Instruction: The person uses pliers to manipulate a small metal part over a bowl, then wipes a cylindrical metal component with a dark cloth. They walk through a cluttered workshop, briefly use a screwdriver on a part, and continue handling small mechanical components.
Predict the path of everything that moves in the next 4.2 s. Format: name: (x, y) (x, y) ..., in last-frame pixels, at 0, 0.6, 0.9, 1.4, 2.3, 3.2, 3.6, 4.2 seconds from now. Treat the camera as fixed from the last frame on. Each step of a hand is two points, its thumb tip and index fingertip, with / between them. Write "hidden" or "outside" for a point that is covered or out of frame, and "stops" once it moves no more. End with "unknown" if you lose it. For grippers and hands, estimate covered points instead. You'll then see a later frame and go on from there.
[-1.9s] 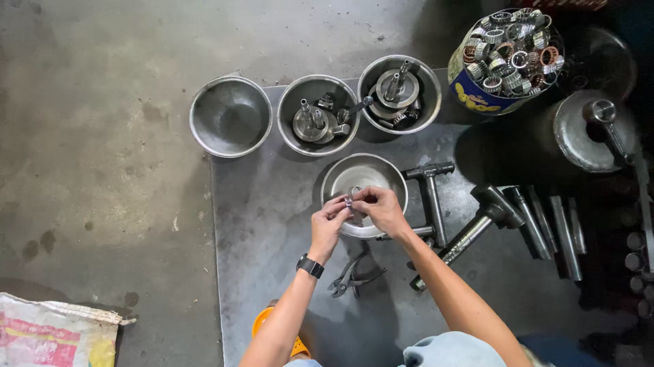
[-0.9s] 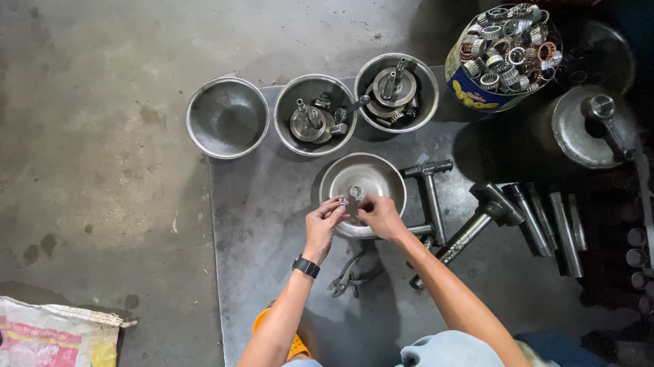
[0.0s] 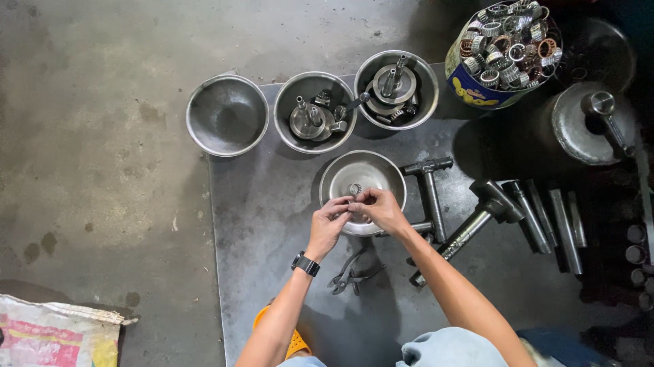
small silver needle bearing cage: (348, 204) (341, 196) (347, 200) (349, 197) (346, 195) (348, 198) (341, 190) (342, 198)
dark metal pliers: (350, 274) (369, 266) (369, 211) (367, 207) (365, 205) (362, 205) (358, 263) (356, 275)
left hand: (350, 213)/(354, 205) (335, 199)/(342, 195) (341, 200)/(349, 199) (347, 202)/(352, 201) (346, 197)/(346, 199) (345, 197)/(346, 202) (345, 200)/(341, 193) (339, 204)/(343, 196)
right hand: (352, 206)/(356, 204) (372, 275)/(371, 263) (376, 221)/(378, 206) (371, 218)/(378, 211) (370, 214)/(378, 209) (370, 215)/(374, 199) (377, 267)/(369, 256) (366, 218)/(370, 213)

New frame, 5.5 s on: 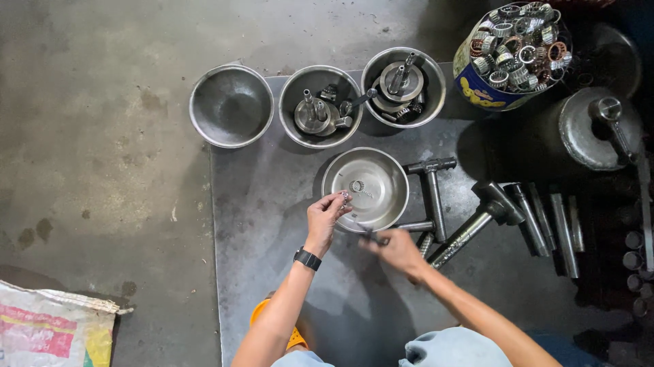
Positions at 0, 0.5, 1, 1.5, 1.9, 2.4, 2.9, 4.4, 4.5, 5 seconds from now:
small silver needle bearing cage: (345, 196) (350, 195) (344, 191) (335, 192) (332, 193) (335, 194) (344, 197) (347, 199) (342, 198) (335, 197)
dark metal pliers: (370, 236) (367, 203) (364, 205) (357, 268) stops
left hand: (341, 196)/(345, 192) (347, 196)/(352, 193) (342, 194)/(346, 193) (335, 196)/(336, 194) (329, 197)/(333, 191) (333, 200)/(337, 193) (342, 206)/(348, 198) (347, 209)/(350, 202) (341, 205)/(344, 198) (333, 203)/(336, 197)
right hand: (363, 246)/(366, 243) (372, 218)/(376, 201) (372, 220)/(376, 208) (360, 232)/(359, 221) (356, 215)/(359, 209) (354, 201)/(356, 198) (349, 200)/(351, 196) (351, 200)/(352, 198) (352, 199)/(352, 197) (354, 208)/(359, 202)

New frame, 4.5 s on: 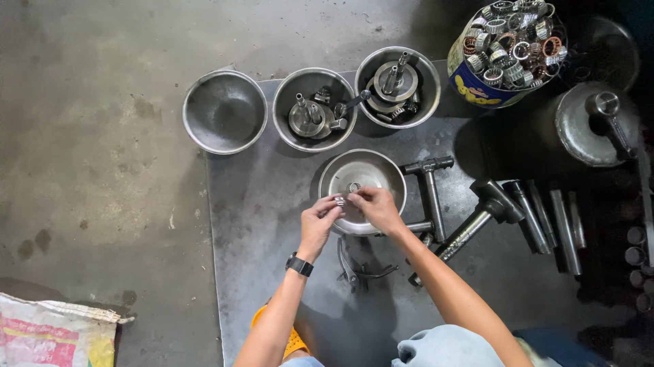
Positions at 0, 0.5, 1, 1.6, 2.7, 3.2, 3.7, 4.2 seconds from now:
small silver needle bearing cage: (339, 201) (332, 200) (341, 204) (326, 197) (334, 200) (334, 199) (338, 199) (347, 199)
dark metal pliers: (355, 271) (355, 271) (355, 271) (355, 271) (347, 273) (425, 241) (366, 213) (365, 208)
left hand: (338, 208)/(341, 201) (330, 207)/(333, 200) (341, 215)/(343, 208) (325, 204)/(328, 198) (332, 207)/(335, 201) (329, 203)/(336, 199) (334, 201)/(341, 201) (343, 202)/(349, 201)
right hand: (349, 202)/(350, 200) (352, 211)/(356, 204) (346, 207)/(346, 205) (345, 212)/(349, 207) (356, 276)/(353, 259) (413, 245)/(408, 247) (373, 220)/(372, 211) (371, 217)/(378, 212)

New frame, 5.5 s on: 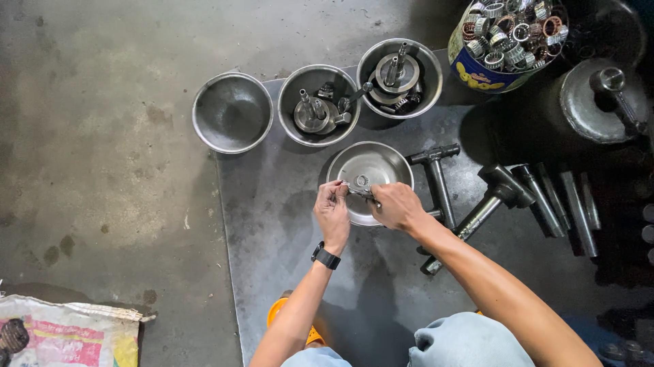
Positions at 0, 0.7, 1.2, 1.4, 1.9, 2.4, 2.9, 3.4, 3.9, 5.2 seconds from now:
small silver needle bearing cage: (344, 186) (330, 179) (328, 179) (327, 179) (349, 175) (348, 179) (334, 181) (349, 182) (348, 183) (332, 181)
dark metal pliers: (365, 194) (361, 256) (371, 253) stops
left hand: (344, 185)/(346, 188) (333, 182)/(333, 181) (324, 182)/(329, 179) (326, 184)/(329, 178) (347, 184)/(350, 175) (347, 188)/(351, 180) (331, 188)/(335, 180) (346, 192)/(350, 183) (347, 191)/(350, 184) (329, 187)/(332, 180)
right hand: (370, 202)/(379, 198) (379, 262)/(371, 252) (352, 168)/(352, 161) (354, 175)/(352, 168) (358, 181)/(357, 175) (355, 184)/(357, 182) (364, 192)/(368, 189) (355, 186)/(355, 183) (352, 188)/(351, 182) (355, 192)/(355, 188)

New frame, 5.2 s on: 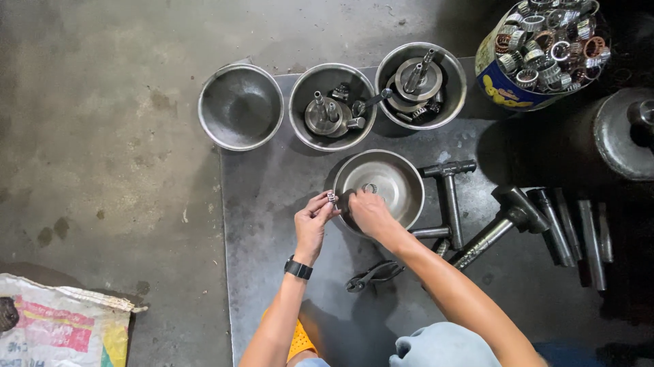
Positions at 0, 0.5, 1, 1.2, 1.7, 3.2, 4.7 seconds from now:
small silver needle bearing cage: (332, 197) (347, 197) (341, 195) (326, 197) (346, 196) (351, 196) (350, 192)
dark metal pliers: (369, 276) (369, 276) (369, 276) (369, 276) (369, 276) (375, 208) (371, 204)
left hand: (329, 203)/(332, 196) (347, 206)/(350, 198) (340, 203)/(342, 194) (326, 203)/(329, 195) (346, 204)/(349, 195) (346, 198)/(354, 196) (349, 193)/(349, 192)
right hand: (355, 208)/(355, 203) (362, 198)/(357, 194) (356, 196)/(355, 196) (350, 209)/(355, 204) (367, 200)/(370, 196) (383, 219)/(385, 197) (373, 212)/(384, 206)

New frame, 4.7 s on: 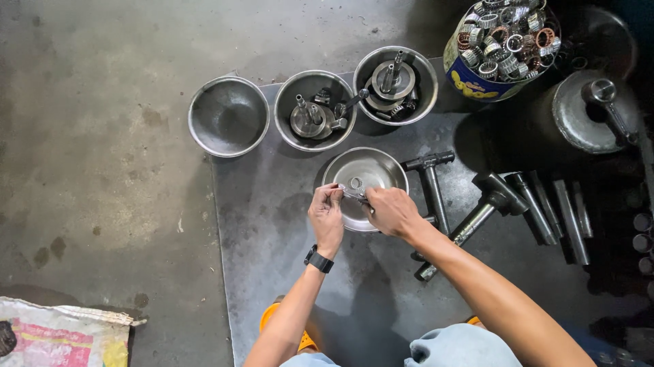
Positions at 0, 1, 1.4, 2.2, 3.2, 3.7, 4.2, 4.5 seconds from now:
small silver needle bearing cage: (340, 189) (332, 155) (329, 143) stops
dark metal pliers: (361, 199) (367, 282) (367, 282) (367, 282) hidden hidden hidden hidden
blue and yellow tin full of bearing cages: (502, 48) (502, 48) (502, 48) (502, 48) (502, 48) (509, 48) (514, 44) (566, 15)
left hand: (340, 190)/(340, 189) (336, 132)/(335, 133) (338, 195)/(337, 185) (357, 209)/(363, 192) (564, 176)/(545, 124) (571, 159)/(549, 110) (551, 165)/(534, 115) (547, 166)/(528, 117)
right hand: (364, 207)/(375, 201) (370, 205)/(375, 200) (366, 210)/(364, 189) (378, 194)/(379, 180) (547, 43)/(547, 46) (536, 54)/(524, 65) (541, 53)/(534, 51) (590, 42)/(584, 33)

